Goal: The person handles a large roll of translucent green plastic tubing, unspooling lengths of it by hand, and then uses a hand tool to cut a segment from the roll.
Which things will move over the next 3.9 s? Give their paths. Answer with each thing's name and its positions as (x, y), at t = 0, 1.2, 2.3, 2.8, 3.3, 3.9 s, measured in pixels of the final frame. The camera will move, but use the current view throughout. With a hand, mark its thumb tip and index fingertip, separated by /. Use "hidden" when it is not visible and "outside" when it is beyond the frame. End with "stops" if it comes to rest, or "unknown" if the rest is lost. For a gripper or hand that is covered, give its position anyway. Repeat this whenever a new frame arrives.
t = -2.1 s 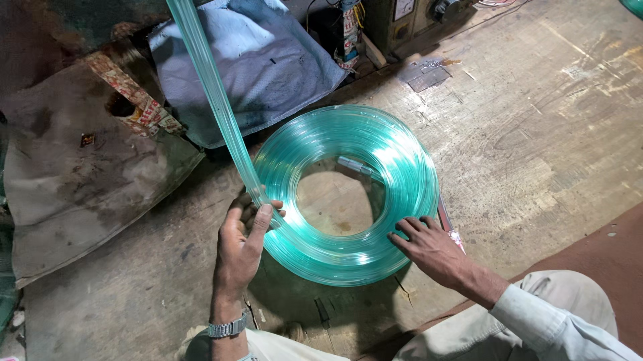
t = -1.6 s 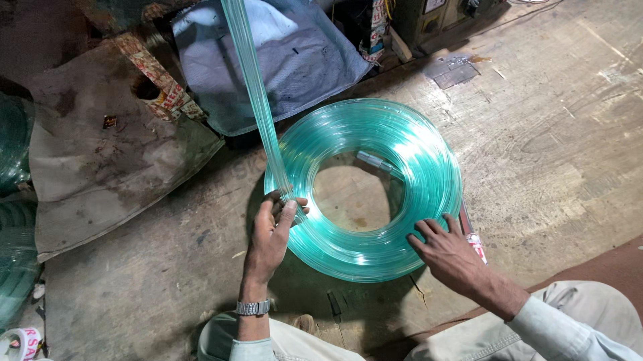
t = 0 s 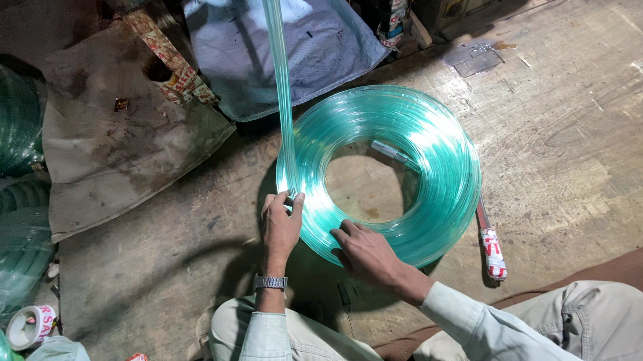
left hand: (301, 195)/(291, 196) (299, 195)/(280, 177) (291, 159)/(291, 140) (290, 159)/(294, 142) (290, 159)/(296, 141) (286, 163)/(292, 140)

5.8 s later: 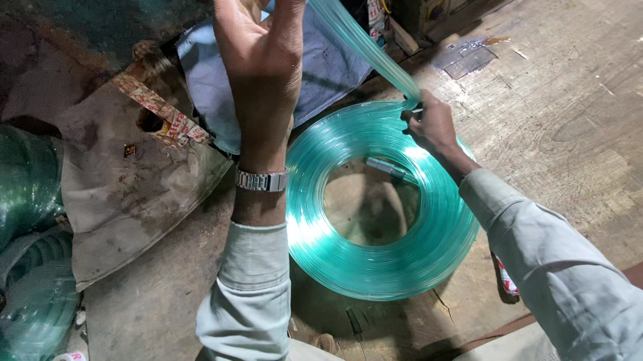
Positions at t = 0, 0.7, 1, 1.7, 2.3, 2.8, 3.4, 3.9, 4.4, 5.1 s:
coil of translucent green plastic tubing: (378, 200) (388, 201) (390, 201) (385, 200) (391, 203) (385, 208) (385, 208) (384, 207) (377, 205) (378, 204)
left hand: outside (293, 90)/(296, 53) (287, 128)/(308, 88) (373, 122)/(363, 113) (364, 90)/(345, 66) (274, 126)/(259, 91) (309, 159)/(313, 131) (323, 180)/(323, 156) (330, 197)/(325, 178) (331, 215)/(331, 197)
right hand: (402, 112)/(408, 99) (424, 123)/(417, 120) (414, 119)/(408, 117) (422, 139)/(433, 127) (424, 164)/(436, 163) (433, 160)/(438, 151) (437, 159)/(455, 152) (444, 155)/(460, 143) (446, 165)/(457, 153) (432, 242)/(425, 232)

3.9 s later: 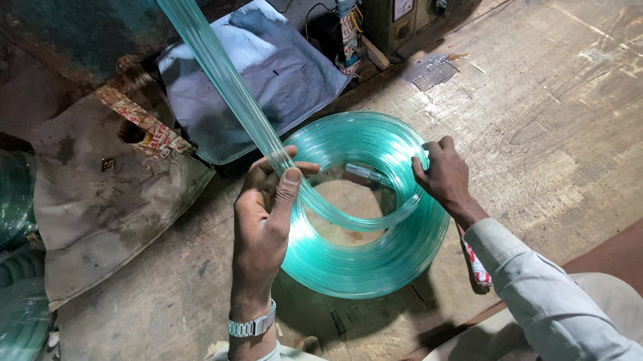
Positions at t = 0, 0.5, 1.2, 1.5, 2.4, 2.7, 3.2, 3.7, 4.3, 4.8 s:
left hand: (294, 173)/(294, 154) (302, 191)/(299, 176) (306, 211)/(306, 196) (303, 220)/(303, 204) (304, 231)/(303, 219) (305, 233)/(304, 223) (305, 237)/(302, 226) (292, 231)/(297, 237) (291, 228)/(285, 235) (292, 231)/(279, 220)
right hand: (412, 158)/(425, 147) (414, 167)/(423, 156) (404, 238)/(397, 230) (411, 242)/(403, 236) (411, 252)/(404, 242) (409, 253)/(402, 249) (387, 265)/(384, 255) (386, 268)/(385, 263) (385, 268)/(384, 259) (354, 273)/(356, 265)

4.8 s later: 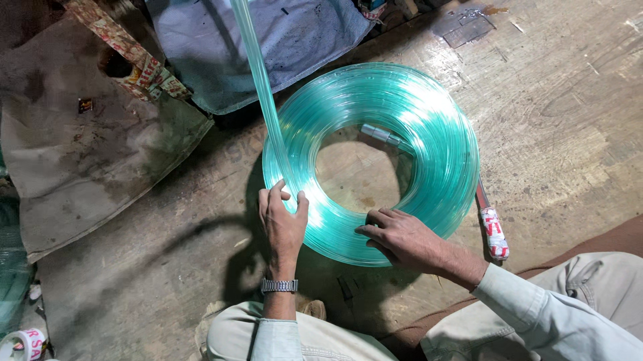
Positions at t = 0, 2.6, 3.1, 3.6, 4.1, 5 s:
coil of translucent green plastic tubing: (371, 164) (355, 161) (360, 161) (364, 162) (369, 161) (371, 164)
left hand: (299, 195)/(285, 182) (277, 150)/(286, 133) (277, 153)/(287, 134) (301, 116)/(318, 106) (294, 113)/(316, 98) (280, 154)/(286, 137)
right hand: (367, 243)/(368, 235) outside (383, 27)/(387, 9) (394, 43)/(405, 28) (411, 46)/(421, 35) (413, 71)/(427, 64)

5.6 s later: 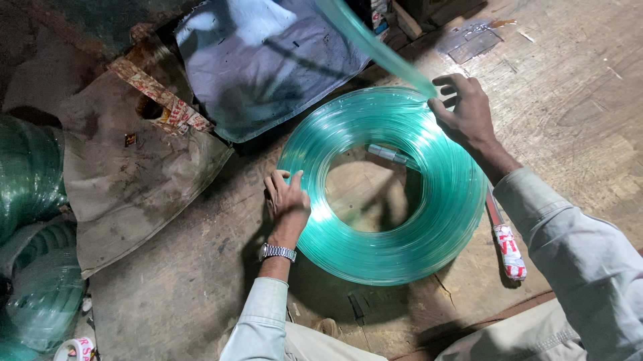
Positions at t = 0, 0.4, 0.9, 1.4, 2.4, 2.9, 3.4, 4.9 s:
left hand: (301, 194)/(300, 177) (317, 225)/(306, 201) (313, 51)/(267, 51) (399, 146)/(413, 115) (399, 218)/(416, 214) (314, 193)/(298, 185) (311, 199)/(305, 179) (297, 191)/(285, 180)
right hand: (432, 99)/(438, 82) (415, 108)/(427, 65) (388, 111)/(386, 94) (438, 112)/(445, 123) (436, 142)/(433, 147) (432, 147)/(441, 135) (431, 148)/(447, 132) (407, 242)/(415, 235)

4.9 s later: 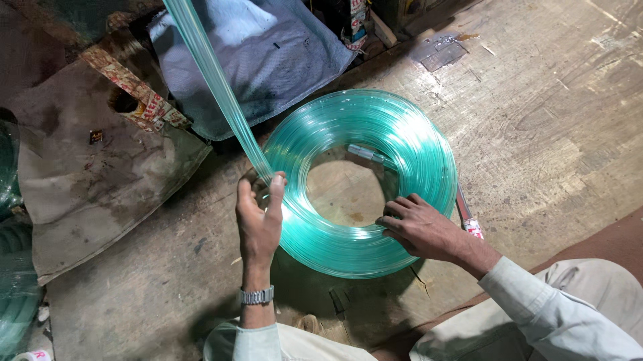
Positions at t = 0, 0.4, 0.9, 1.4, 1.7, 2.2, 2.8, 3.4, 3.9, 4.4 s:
left hand: (279, 183)/(266, 173) (279, 181)/(267, 174) (281, 181)/(273, 175) (283, 178)/(275, 179) (269, 151)/(260, 153) (285, 152)/(271, 139) (291, 155)/(278, 139) (292, 159)/(280, 133) (285, 154)/(289, 137) (290, 158)/(300, 144)
right hand: (383, 234)/(390, 227) (392, 234)/(398, 221) (380, 235)/(383, 225) (325, 239)/(326, 228) (325, 239)/(326, 228) (323, 239)/(325, 229) (315, 232)/(315, 220) unknown

